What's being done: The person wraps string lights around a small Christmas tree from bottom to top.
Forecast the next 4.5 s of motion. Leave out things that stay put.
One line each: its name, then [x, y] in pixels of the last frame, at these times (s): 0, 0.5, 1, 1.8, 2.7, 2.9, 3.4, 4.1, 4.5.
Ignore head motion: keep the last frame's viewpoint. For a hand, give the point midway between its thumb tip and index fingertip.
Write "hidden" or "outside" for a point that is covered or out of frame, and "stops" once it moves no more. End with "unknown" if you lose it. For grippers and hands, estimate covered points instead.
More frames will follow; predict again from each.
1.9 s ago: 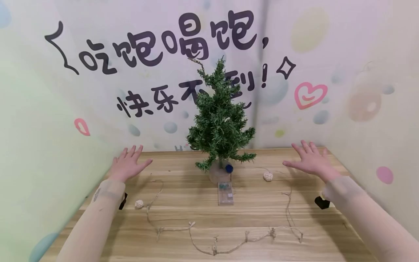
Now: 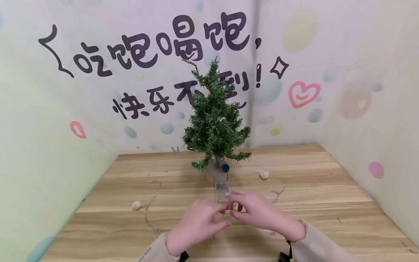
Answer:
string lights with white woven balls: [227, 209] [220, 203] [208, 189] [204, 171] [185, 137] [186, 129] [182, 96] [189, 45] [193, 38]
left hand: [229, 217] [216, 203] [190, 183] [145, 162] [84, 122] [74, 107] [72, 68] [118, 7] [138, 8]
right hand: [229, 212] [227, 209] [236, 196] [257, 184] [244, 156] [241, 140] [244, 125] [245, 102] [244, 94]

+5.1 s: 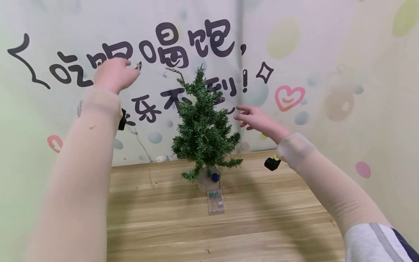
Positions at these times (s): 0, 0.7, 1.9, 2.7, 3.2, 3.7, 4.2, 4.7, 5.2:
string lights with white woven balls: [159, 72] [155, 110] [143, 127] [121, 141] [130, 133] [165, 171] [175, 178] [183, 180] [175, 173]
left hand: [132, 64] [118, 114] [89, 133] [75, 127] [104, 126] [148, 167] [145, 174] [149, 184] [138, 182]
right hand: [235, 111] [231, 121] [229, 123] [228, 124] [198, 140] [164, 173] [191, 182] [201, 179] [212, 166]

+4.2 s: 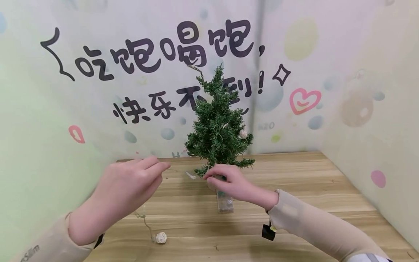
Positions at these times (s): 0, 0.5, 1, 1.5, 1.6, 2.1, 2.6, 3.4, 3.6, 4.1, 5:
string lights with white woven balls: [190, 174] [197, 176] [189, 170] [194, 145] [195, 142] [195, 144] [194, 150] [195, 146] [197, 144] [210, 112] [209, 107]
clear plastic battery box: [225, 202] [225, 202] [225, 202] [225, 202] [225, 202] [225, 202] [233, 206] stops
left hand: [164, 167] [164, 178] [153, 175] [153, 154] [157, 152] [158, 146] [150, 135] [175, 133] [185, 126] [204, 110] [180, 151]
right hand: [205, 179] [213, 178] [225, 165] [234, 140] [235, 138] [233, 144] [225, 152] [229, 153] [235, 146] [210, 119] [225, 83]

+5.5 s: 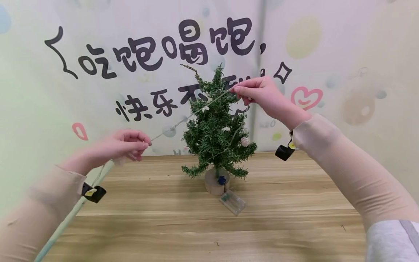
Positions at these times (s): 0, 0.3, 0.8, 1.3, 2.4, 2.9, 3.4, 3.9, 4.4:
string lights with white woven balls: [200, 111] [198, 106] [198, 98] [206, 47] [186, 89] [177, 100] [176, 101] [178, 85] [178, 81]
left hand: [149, 146] [140, 129] [138, 102] [162, 29] [159, 85] [147, 101] [147, 101] [155, 74] [152, 62]
right hand: [233, 90] [243, 92] [253, 96] [255, 97] [244, 112] [243, 118] stops

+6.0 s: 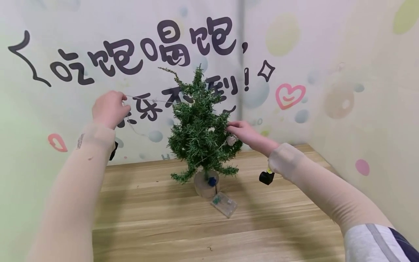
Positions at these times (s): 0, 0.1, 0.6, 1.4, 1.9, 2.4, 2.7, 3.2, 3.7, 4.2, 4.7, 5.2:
string lights with white woven balls: [157, 101] [156, 102] [161, 80] [171, 65] [160, 94] [154, 130] [152, 124] [139, 110] [139, 101] [147, 102] [173, 112] [188, 120]
left hand: [126, 102] [124, 104] [140, 58] [148, 33] [131, 82] unknown
right hand: [225, 126] [225, 127] [223, 134] [223, 135] [223, 136] [223, 136] [223, 134] [226, 129] [231, 124] [218, 99] [189, 112] [187, 119]

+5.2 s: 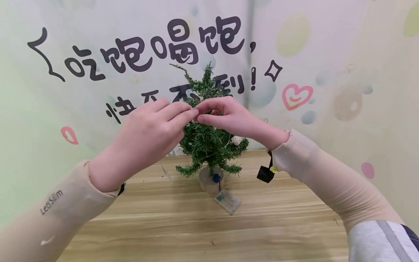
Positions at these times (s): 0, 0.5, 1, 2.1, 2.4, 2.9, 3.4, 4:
string lights with white woven balls: [196, 116] [190, 104] [182, 97] [183, 96] [185, 90] [185, 92] [191, 101] [194, 110]
left hand: [187, 117] [176, 99] [166, 90] [170, 105] [161, 96] [155, 86] [159, 92] [165, 103]
right hand: [195, 115] [193, 108] [189, 105] [192, 98] [197, 94] [205, 101] [210, 109] [211, 118]

